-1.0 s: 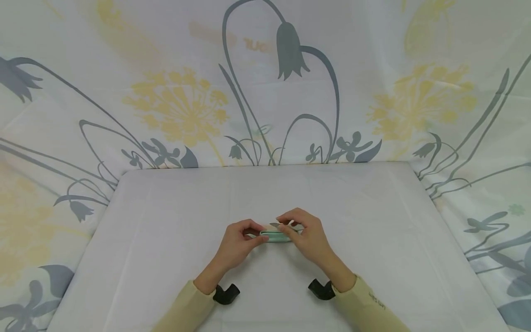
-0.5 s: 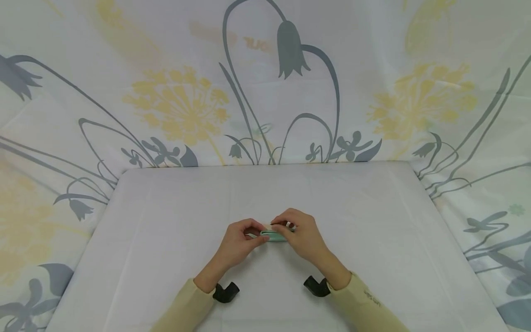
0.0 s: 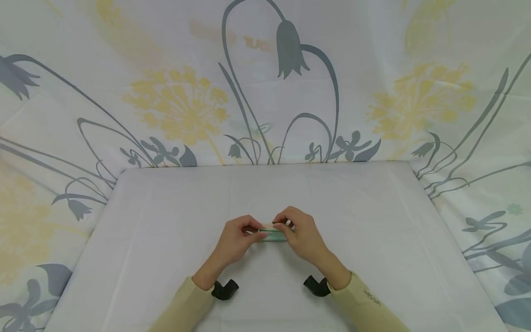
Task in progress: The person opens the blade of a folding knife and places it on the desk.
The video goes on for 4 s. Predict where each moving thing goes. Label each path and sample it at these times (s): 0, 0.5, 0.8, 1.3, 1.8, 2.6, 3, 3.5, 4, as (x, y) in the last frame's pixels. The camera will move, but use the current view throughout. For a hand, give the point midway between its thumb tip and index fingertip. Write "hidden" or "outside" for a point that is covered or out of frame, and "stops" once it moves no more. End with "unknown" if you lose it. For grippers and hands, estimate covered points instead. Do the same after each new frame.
mint green folding knife: (271, 231) (273, 228) (275, 228) (276, 221) (280, 219) (278, 214) (276, 212) (277, 214) (278, 218)
left hand: (267, 232) (260, 229) (258, 227) (255, 224) (258, 224) (256, 219) stops
right hand: (277, 224) (289, 215) (296, 212) (304, 206) (314, 205) (311, 203) (308, 205) (306, 210) (305, 213)

